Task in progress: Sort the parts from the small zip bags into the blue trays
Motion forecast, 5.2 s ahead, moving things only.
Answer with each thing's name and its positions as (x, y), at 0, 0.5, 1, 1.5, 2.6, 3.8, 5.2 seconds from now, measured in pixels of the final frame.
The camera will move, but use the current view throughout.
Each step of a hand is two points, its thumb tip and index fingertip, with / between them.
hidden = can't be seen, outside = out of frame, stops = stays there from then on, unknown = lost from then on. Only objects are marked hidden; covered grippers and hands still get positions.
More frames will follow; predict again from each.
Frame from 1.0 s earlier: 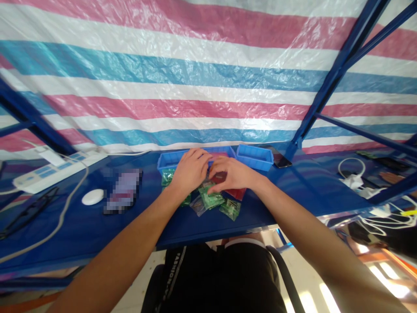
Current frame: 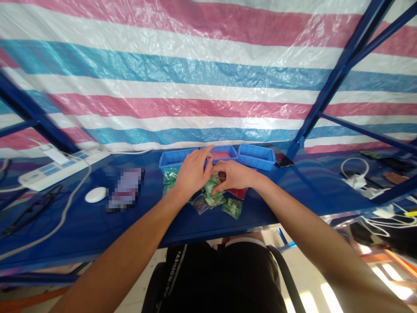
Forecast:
green zip bag of small parts: (212, 184) (214, 157) (216, 157) (212, 155) (212, 155) (218, 152) (219, 160)
left hand: (212, 160)/(215, 146) (218, 162)/(219, 147) (216, 162)/(223, 156) (215, 156)/(210, 144) (215, 157)/(211, 144) (220, 163)/(218, 146) (221, 168)/(225, 153)
right hand: (213, 194)/(211, 181) (216, 160)/(218, 154) (222, 153)/(220, 142) (218, 154)/(217, 154) (219, 151)/(222, 161) (224, 144)/(232, 158) (223, 148)/(228, 158)

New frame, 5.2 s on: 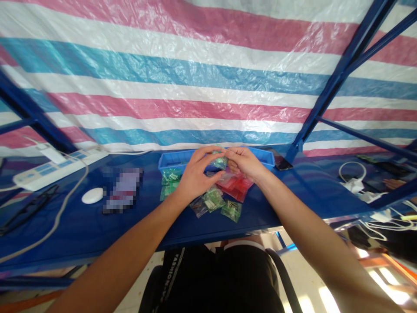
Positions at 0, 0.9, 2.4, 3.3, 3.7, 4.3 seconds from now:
green zip bag of small parts: (220, 162) (215, 155) (214, 148) (244, 130) (214, 147) (182, 146)
left hand: (222, 170)/(226, 155) (218, 161)/(214, 147) (214, 158)/(210, 147) (232, 186)/(234, 174) (231, 183)/(229, 151) (206, 152)/(180, 137)
right hand: (223, 151)/(228, 161) (220, 154)/(223, 160) (219, 153)/(226, 162) (240, 133)/(238, 143) (220, 158)/(222, 165) (219, 155)/(218, 163)

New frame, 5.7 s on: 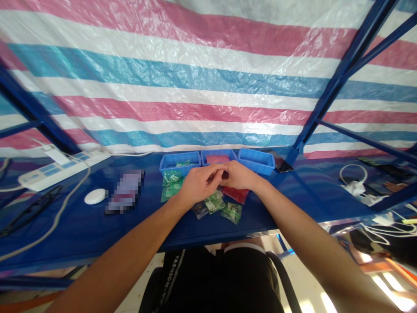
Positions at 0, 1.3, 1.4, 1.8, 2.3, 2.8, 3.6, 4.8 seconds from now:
pink translucent zip bag: (225, 177) (222, 173) (222, 172) (223, 168) (223, 165) (219, 176) (219, 178) (223, 157)
left hand: (221, 173)/(228, 169) (222, 172)/(227, 158) (223, 172)/(227, 156) (224, 171)/(220, 151) (219, 165)/(219, 160) (218, 165)/(221, 164) (218, 162)/(220, 164) (228, 178)/(226, 155)
right hand: (218, 181)/(213, 180) (221, 166)/(217, 156) (222, 163)/(219, 153) (225, 154)/(227, 142) (224, 154)/(224, 146) (220, 161)/(219, 152) (219, 160)/(219, 155) (231, 146)/(234, 142)

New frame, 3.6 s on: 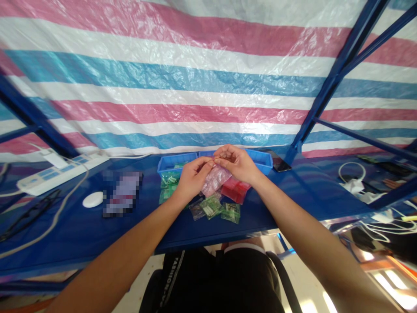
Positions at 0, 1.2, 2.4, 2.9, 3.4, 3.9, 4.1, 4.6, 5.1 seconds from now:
pink translucent zip bag: (216, 179) (219, 158) (223, 154) (216, 156) (217, 149) (215, 154) stops
left hand: (214, 163)/(216, 165) (225, 179)/(222, 156) (213, 160)/(203, 146) (213, 161)/(212, 162) (211, 160)/(209, 161) (205, 158)/(211, 153) (204, 156)/(212, 151) (214, 170)/(216, 160) (213, 169)/(215, 161)
right hand: (215, 161)/(215, 156) (227, 147)/(230, 142) (225, 148)/(227, 147) (219, 155)/(222, 157) (223, 148)/(225, 143) (224, 157)/(217, 147) (226, 155)/(219, 147) (230, 152)/(223, 149) (220, 157)/(219, 157)

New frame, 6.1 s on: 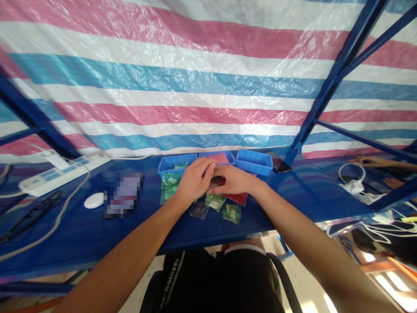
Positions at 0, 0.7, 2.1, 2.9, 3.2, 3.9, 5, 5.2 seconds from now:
green zip bag of small parts: (214, 201) (217, 197) (215, 176) (215, 169) (216, 168) (215, 168) (218, 165) (218, 165)
left hand: (214, 166)/(219, 166) (216, 167)/(220, 166) (214, 165)/(218, 161) (214, 167)/(215, 159) (214, 166)/(215, 159) (214, 165)/(215, 160) (223, 173)/(223, 163) (221, 172)/(223, 164)
right hand: (212, 194)/(208, 186) (213, 185)/(209, 186) (215, 168)/(211, 166) (216, 162)/(215, 159) (216, 162)/(215, 158) (215, 162)/(216, 158) (220, 159)/(220, 152) (220, 159)/(219, 154)

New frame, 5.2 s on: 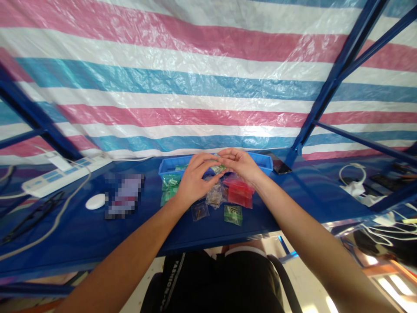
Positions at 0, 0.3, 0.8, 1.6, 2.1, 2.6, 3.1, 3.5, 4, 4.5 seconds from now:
green zip bag of small parts: (218, 166) (214, 162) (216, 164) (213, 162) (213, 160) (219, 163) (216, 158) (225, 149) (227, 150) (216, 156)
left hand: (221, 173)/(223, 165) (214, 166)/(216, 162) (221, 172)/(217, 155) (215, 165)/(214, 158) (216, 167)/(212, 154) (213, 167)/(217, 161) (217, 168)/(213, 155) (226, 183)/(229, 178) (223, 186)/(228, 183) (219, 178)/(221, 173)
right hand: (220, 161)/(219, 155) (220, 155)/(218, 157) (220, 159)/(218, 157) (220, 157)/(217, 162) (218, 160)/(219, 163) (220, 156)/(216, 156) (220, 156)/(223, 164) (230, 145)/(234, 158) (226, 149)/(227, 149) (216, 161)/(216, 154)

